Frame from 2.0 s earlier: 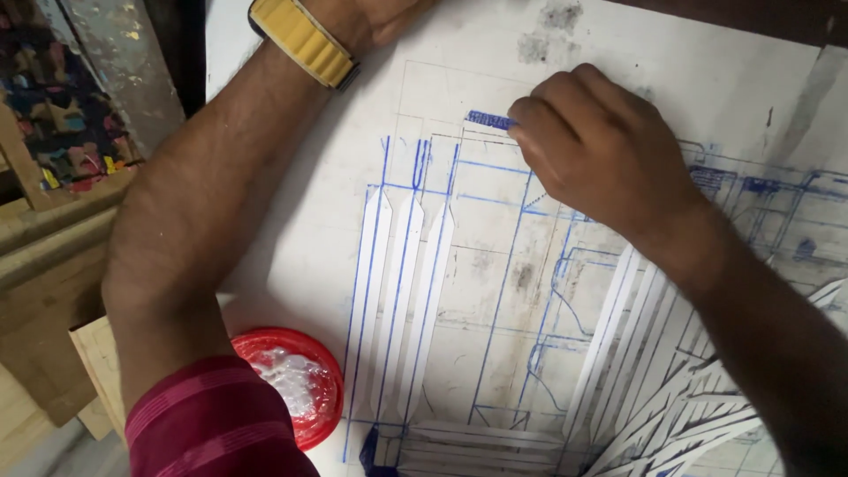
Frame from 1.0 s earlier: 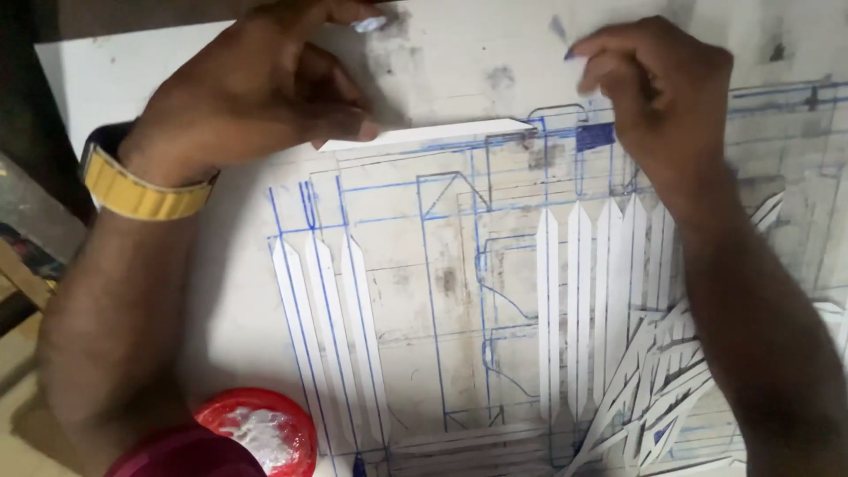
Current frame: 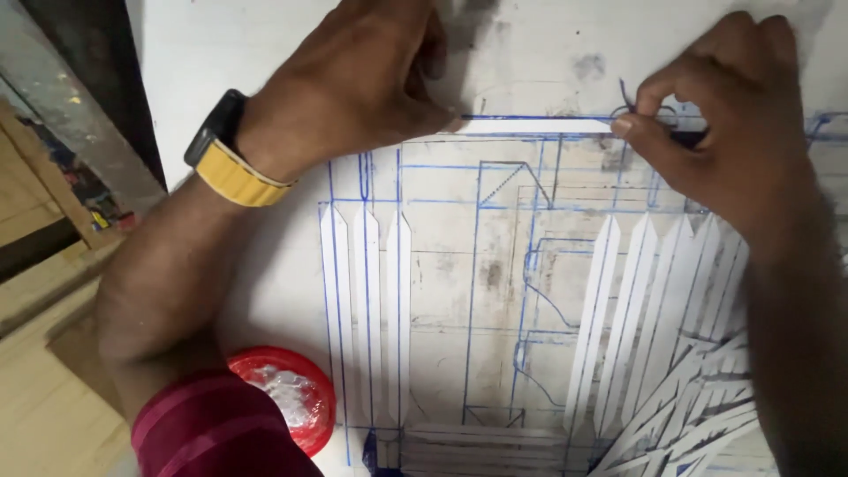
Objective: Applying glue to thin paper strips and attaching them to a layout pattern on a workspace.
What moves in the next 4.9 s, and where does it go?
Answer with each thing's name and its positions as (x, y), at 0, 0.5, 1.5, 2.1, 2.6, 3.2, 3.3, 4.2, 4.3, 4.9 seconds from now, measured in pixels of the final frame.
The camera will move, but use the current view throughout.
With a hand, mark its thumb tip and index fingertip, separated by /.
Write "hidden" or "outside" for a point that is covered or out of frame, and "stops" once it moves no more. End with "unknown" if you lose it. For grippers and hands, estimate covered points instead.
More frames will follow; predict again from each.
small blue tape piece: (627, 97) (626, 98) (626, 99) (626, 95) (623, 94) (612, 93) (612, 92) (641, 79) (645, 78) (622, 92)
left hand: (451, 119)/(428, 65) (450, 124)/(420, 67) (424, 122)/(389, 66) (420, 121)/(384, 71) (416, 122)/(380, 67) (410, 126)/(385, 53) (411, 126)/(389, 54) (410, 119)/(380, 62) (410, 120)/(382, 59) (414, 118)/(385, 56)
right hand: (629, 126)/(661, 114) (631, 131)/(664, 120) (627, 140)/(665, 122) (629, 135)/(667, 117) (629, 128)/(662, 119) (616, 123)/(652, 117) (615, 124)/(653, 116) (636, 114)/(668, 104) (645, 106)/(673, 96) (619, 128)/(661, 117)

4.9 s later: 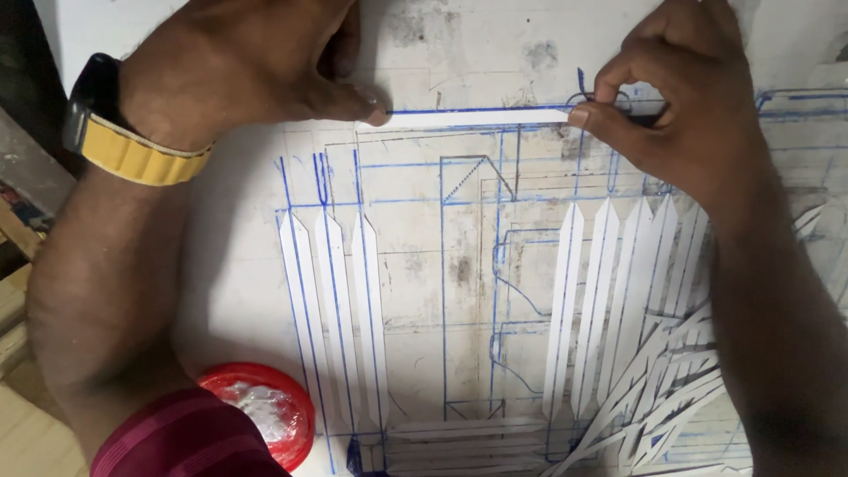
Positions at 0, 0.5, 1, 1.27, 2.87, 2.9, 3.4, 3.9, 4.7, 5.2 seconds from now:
small blue tape piece: (582, 82) (590, 81) (583, 81) (585, 84) hidden hidden (473, 456) hidden hidden hidden
left hand: (374, 114)/(339, 50) (373, 118)/(341, 53) (377, 107)/(341, 60) (381, 112)/(342, 69) (247, 313)/(274, 292) (247, 313)/(274, 292) unknown
right hand: (581, 118)/(620, 106) (580, 113)/(621, 103) (580, 113)/(619, 106) (586, 115)/(620, 105) outside/(648, 20) (618, 12)/(632, 30) (479, 454)/(469, 454) outside (671, 455)/(677, 458) outside

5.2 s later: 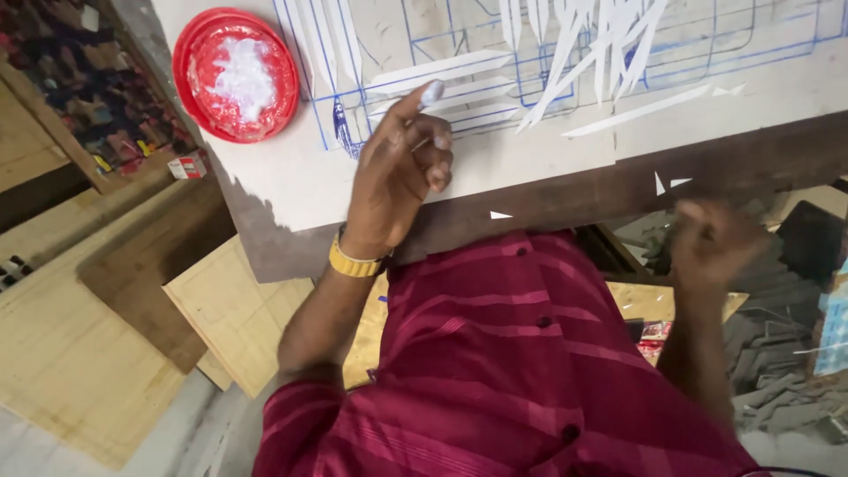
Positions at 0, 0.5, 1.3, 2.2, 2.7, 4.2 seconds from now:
white pointed paper strip: (637, 114) (658, 132) (477, 206) (511, 131) (525, 129) outside
left hand: (399, 133)/(433, 89) (355, 144)/(370, 95) (512, 187)/(507, 145) (475, 171)/(453, 160) (485, 163)/(455, 159) outside
right hand: (692, 202)/(684, 204) (595, 139)/(599, 133) (517, 121)/(514, 110) (527, 102)/(524, 66) (516, 127)/(528, 122) outside

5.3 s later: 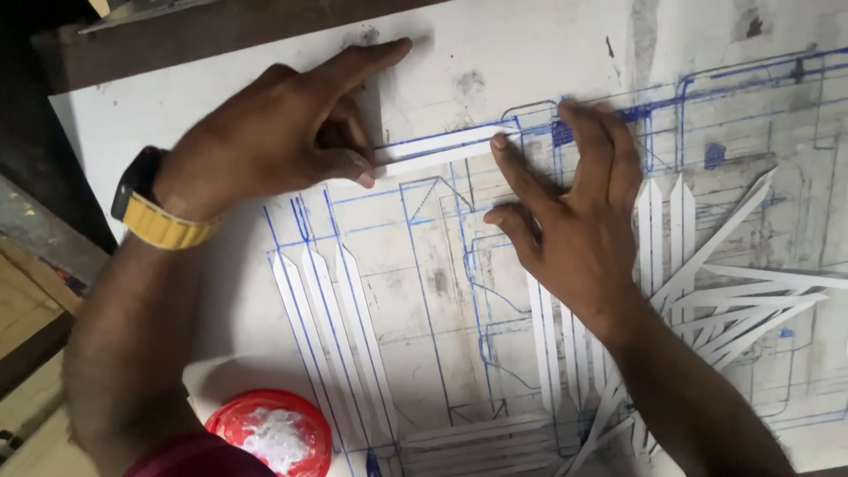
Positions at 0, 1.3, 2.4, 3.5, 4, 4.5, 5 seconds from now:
white pointed paper strip: (439, 159) (411, 161) (418, 156) (413, 166) (422, 234) hidden hidden
left hand: (370, 178)/(401, 46) (368, 157)/(376, 10) (348, 162)/(387, 12) (375, 160)/outside (367, 393)/(321, 326) outside outside
right hand: (482, 213)/(498, 149) (500, 200)/(507, 149) (512, 185)/(510, 141) (511, 172)/(501, 131) (546, 132)/(556, 93) (675, 339)/(676, 338) (628, 404)/(601, 411)

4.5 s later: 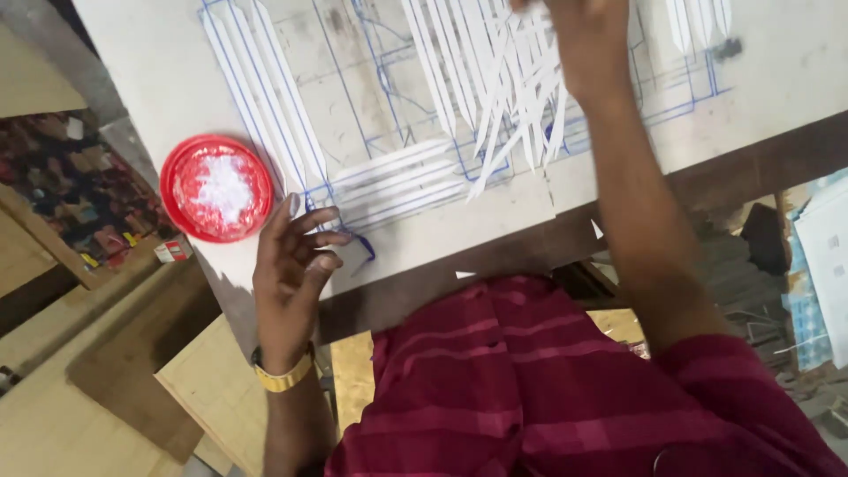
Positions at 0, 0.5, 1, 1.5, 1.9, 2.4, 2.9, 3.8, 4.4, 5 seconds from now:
white pointed paper strip: hidden hidden hidden (503, 255) (433, 260) (438, 330) (487, 303) (468, 216) (429, 246) (446, 121)
left hand: (334, 262)/(296, 197) (266, 242)/(213, 216) (304, 213)/(246, 172) (305, 220)/(276, 186) (395, 302)/(381, 262) (485, 313)/(470, 300) (455, 359)/(447, 365) (435, 262)/(407, 262) (430, 252)/(420, 244) (376, 206)/(309, 157)
right hand: (528, 20)/(532, 27) (535, 194)/(508, 192) (553, 232)/(554, 235) (541, 220)/(553, 215) (505, 236)/(514, 225) (505, 278)/(508, 270) (546, 233)/(550, 232) (501, 209)/(503, 202) (441, 213)/(437, 216) (435, 142)/(438, 134)

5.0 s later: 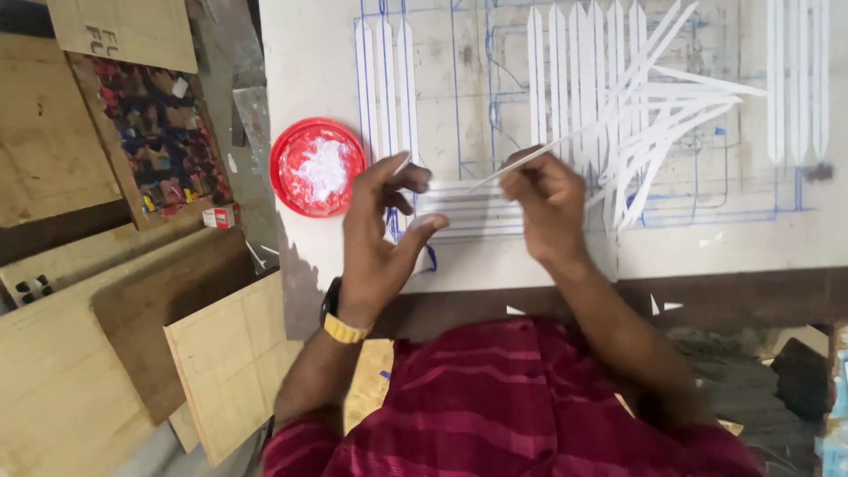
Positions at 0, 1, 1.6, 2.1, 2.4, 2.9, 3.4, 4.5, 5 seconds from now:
white pointed paper strip: (523, 160) outside outside outside outside outside outside outside outside
left hand: (446, 220)/(404, 160) outside outside outside outside outside outside outside outside
right hand: (508, 176)/(513, 170) outside outside outside outside outside outside outside outside

